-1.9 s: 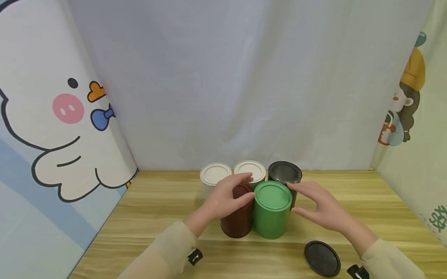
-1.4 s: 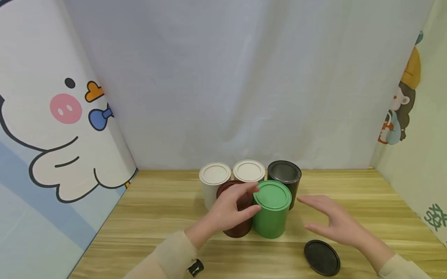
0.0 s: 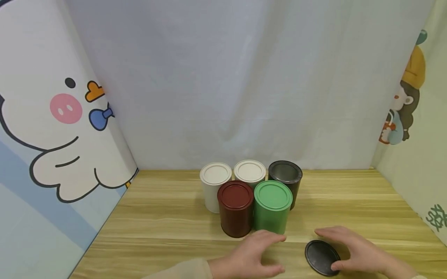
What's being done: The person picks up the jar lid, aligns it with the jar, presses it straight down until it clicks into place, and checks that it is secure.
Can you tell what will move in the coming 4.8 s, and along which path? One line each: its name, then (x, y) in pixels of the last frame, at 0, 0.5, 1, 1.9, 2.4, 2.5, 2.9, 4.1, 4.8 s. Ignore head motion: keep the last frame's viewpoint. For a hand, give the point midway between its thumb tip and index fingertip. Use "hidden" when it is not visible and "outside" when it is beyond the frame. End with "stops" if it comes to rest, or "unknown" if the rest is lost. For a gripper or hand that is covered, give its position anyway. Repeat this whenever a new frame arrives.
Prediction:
black round jar lid: (323, 257) (323, 257) (322, 257) (306, 258) (298, 259) (297, 259) (296, 260) stops
right hand: (313, 242) (315, 246) (316, 249) (300, 250) (292, 252) stops

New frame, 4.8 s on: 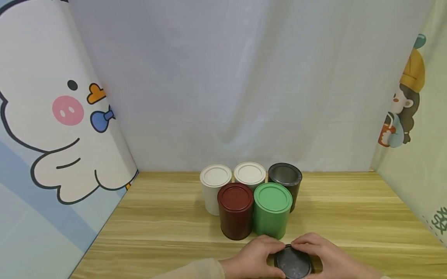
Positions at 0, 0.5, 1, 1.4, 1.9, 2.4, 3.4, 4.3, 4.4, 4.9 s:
black round jar lid: (293, 262) (295, 259) (297, 247) (299, 236) (297, 217) (295, 194) (288, 171) (285, 171) stops
left hand: (280, 253) (282, 249) (282, 238) (283, 229) (281, 212) (280, 189) (275, 167) (272, 168) stops
right hand: (289, 254) (291, 251) (293, 241) (295, 232) (294, 214) (290, 191) (287, 169) (284, 169) stops

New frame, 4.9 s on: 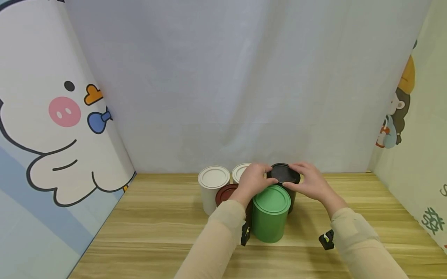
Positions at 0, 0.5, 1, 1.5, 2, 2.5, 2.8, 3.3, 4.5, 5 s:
left hand: (270, 172) (270, 175) (271, 179) (273, 184) (273, 184) unknown

